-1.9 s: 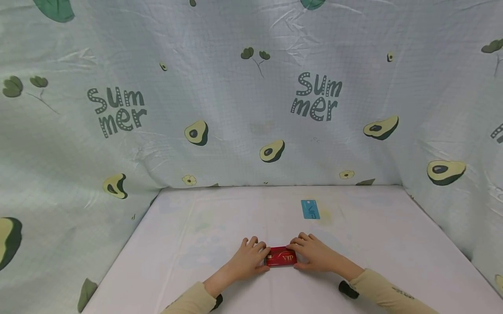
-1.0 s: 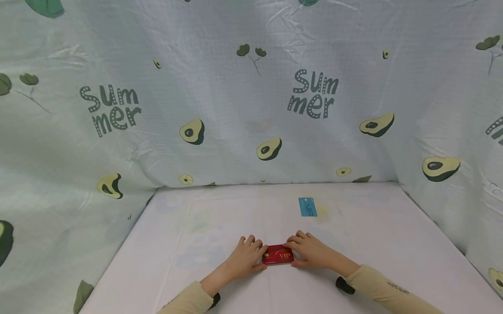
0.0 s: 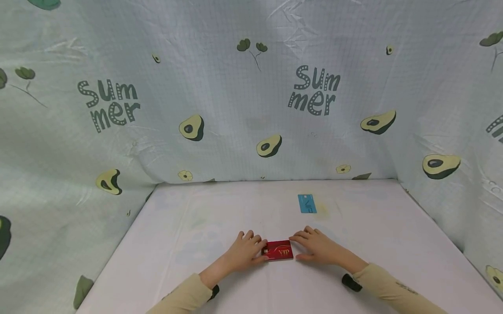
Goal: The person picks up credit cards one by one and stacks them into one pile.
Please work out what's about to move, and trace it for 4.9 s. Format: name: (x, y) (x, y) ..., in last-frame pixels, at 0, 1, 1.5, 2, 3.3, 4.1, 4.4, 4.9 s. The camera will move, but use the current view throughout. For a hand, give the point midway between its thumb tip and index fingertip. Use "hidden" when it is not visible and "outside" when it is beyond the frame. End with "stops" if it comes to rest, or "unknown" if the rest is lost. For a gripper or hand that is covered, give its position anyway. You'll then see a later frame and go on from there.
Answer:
blue VIP card: (307, 203) (307, 203) (307, 203) (307, 203) (307, 204) (303, 209) (301, 211) (301, 215)
left hand: (264, 250) (269, 239) (278, 224) (292, 212) (298, 218) (294, 216) (293, 220) (292, 223)
right hand: (289, 249) (308, 237) (313, 226) (307, 224) (304, 220) (306, 223) (306, 221) (304, 218)

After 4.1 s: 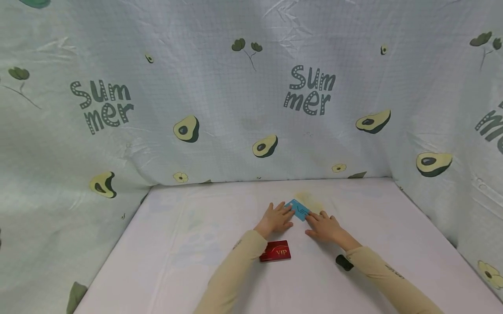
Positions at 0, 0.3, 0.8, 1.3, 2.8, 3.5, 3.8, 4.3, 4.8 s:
blue VIP card: (299, 209) (298, 211) (298, 215) (300, 216) (300, 215) (300, 215) (298, 216) (294, 220) (291, 226)
left hand: (290, 217) (289, 221) (289, 224) (290, 218) (290, 214) (288, 215) (286, 217) (284, 220) (280, 226)
right hand: (303, 223) (303, 222) (301, 219) (301, 218) (300, 217) (299, 217) (298, 218) (296, 222) (293, 227)

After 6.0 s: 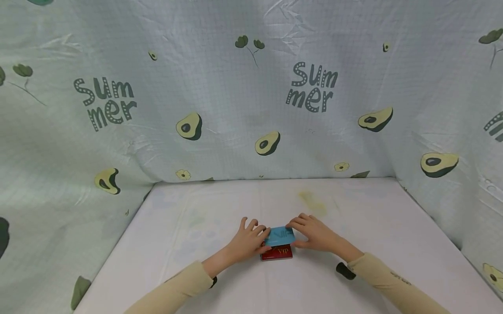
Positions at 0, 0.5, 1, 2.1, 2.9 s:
blue VIP card: (280, 236) (277, 243) (278, 247) stops
left hand: (267, 239) (265, 246) stops
right hand: (286, 237) (284, 243) (283, 247) stops

